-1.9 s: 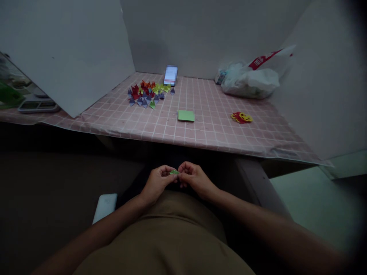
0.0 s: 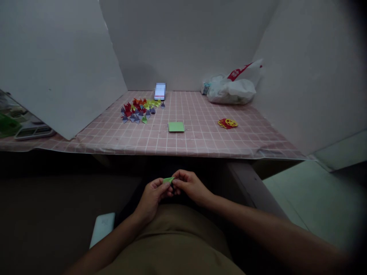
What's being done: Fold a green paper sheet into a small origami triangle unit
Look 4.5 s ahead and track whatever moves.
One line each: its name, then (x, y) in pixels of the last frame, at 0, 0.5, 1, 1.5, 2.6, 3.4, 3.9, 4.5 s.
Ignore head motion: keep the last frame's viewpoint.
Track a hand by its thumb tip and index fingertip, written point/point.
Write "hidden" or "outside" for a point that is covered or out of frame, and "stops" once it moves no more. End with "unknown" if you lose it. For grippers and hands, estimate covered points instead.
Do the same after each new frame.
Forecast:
right hand: (171, 182)/(173, 182) (171, 183)/(173, 185) (173, 182)/(174, 185) (172, 183)/(173, 185) (172, 183)/(173, 184) (171, 183)/(174, 185) (171, 182)/(175, 186) (171, 183)/(176, 191)

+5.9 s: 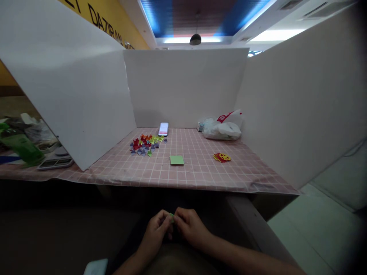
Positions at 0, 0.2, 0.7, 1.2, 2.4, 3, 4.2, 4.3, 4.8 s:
small folded green paper: (171, 216) (170, 217) (170, 217) (171, 219) (170, 217) (171, 220) (173, 225) stops
left hand: (172, 215)/(172, 226) (174, 218)/(171, 230) (174, 220)/(171, 231) (170, 216)/(169, 225) (169, 215)/(169, 225) (172, 217)/(172, 222) (174, 222)/(172, 229) stops
right hand: (173, 217)/(178, 227) (173, 216)/(178, 225) (173, 217)/(177, 225) (172, 219)/(175, 226) (173, 211)/(174, 218) (173, 216)/(175, 218) (174, 220)/(175, 221) stops

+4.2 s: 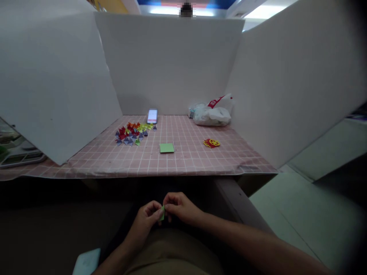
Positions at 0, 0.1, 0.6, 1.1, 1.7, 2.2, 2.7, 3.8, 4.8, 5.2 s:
small folded green paper: (163, 212) (162, 213) (163, 211) (163, 208) (161, 206) (157, 201) (157, 196) (164, 209) (164, 207) (164, 205)
left hand: (164, 210)/(162, 216) (164, 209)/(162, 216) (164, 208)/(164, 215) (161, 206)/(161, 214) (162, 206)/(163, 212) (155, 198)/(156, 206) (157, 198)/(158, 203) (167, 208)/(165, 216) stops

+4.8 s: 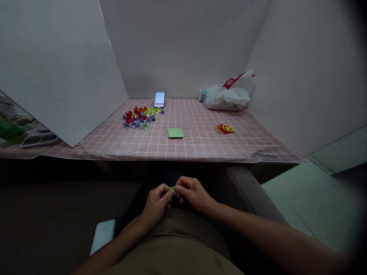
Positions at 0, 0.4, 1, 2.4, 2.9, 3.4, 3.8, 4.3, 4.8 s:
left hand: (175, 190)/(173, 197) (175, 189)/(173, 197) (170, 187)/(168, 187) (175, 193)/(172, 185) (170, 187)/(168, 188) (172, 188)/(170, 190) (172, 188)/(171, 191) (172, 186)/(172, 190) (176, 191)/(175, 197)
right hand: (174, 187)/(178, 191) (174, 185)/(178, 190) (171, 190)/(174, 193) (177, 181)/(179, 188) (171, 189)/(174, 191) (173, 191)/(175, 194) (173, 194)/(173, 198) (173, 191)/(175, 195) (174, 188)/(177, 192)

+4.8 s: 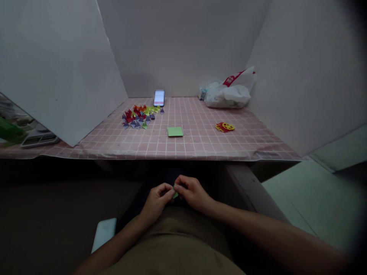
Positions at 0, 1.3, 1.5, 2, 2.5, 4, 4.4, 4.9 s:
small folded green paper: (175, 194) (170, 190) (170, 190) (169, 187) (170, 190) (172, 191) (175, 195) (169, 185)
left hand: (176, 191)/(175, 197) (171, 191)/(170, 191) (171, 191)/(170, 193) (171, 190)/(167, 189) (171, 190)/(170, 191) (172, 189)/(171, 196) (175, 193)/(173, 201) (170, 186)/(168, 192)

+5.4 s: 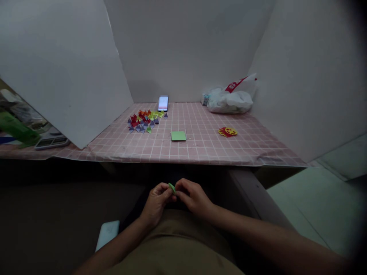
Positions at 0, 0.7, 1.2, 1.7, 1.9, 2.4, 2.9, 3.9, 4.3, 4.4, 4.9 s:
small folded green paper: (172, 187) (175, 192) (176, 193) (174, 190) (174, 190) (175, 191) (175, 188) (178, 189) (176, 190) (177, 192) (179, 198)
left hand: (173, 190)/(171, 191) (175, 193)/(174, 195) (175, 194)/(176, 197) (172, 191)/(173, 194) (172, 191)/(173, 194) (172, 191)/(174, 194) (172, 190)/(173, 193) (170, 192)/(174, 192) (173, 189)/(171, 189) (174, 190)/(173, 190) (176, 192)/(175, 193)
right hand: (177, 192)/(178, 194) (179, 190)/(180, 194) (178, 190)/(177, 191) (177, 195)/(178, 196) (176, 192)/(176, 195) (175, 190)/(177, 193) (177, 189)/(179, 193) (178, 188)/(185, 193) (180, 193)/(184, 197) (179, 191)/(182, 192) (180, 194)/(182, 197)

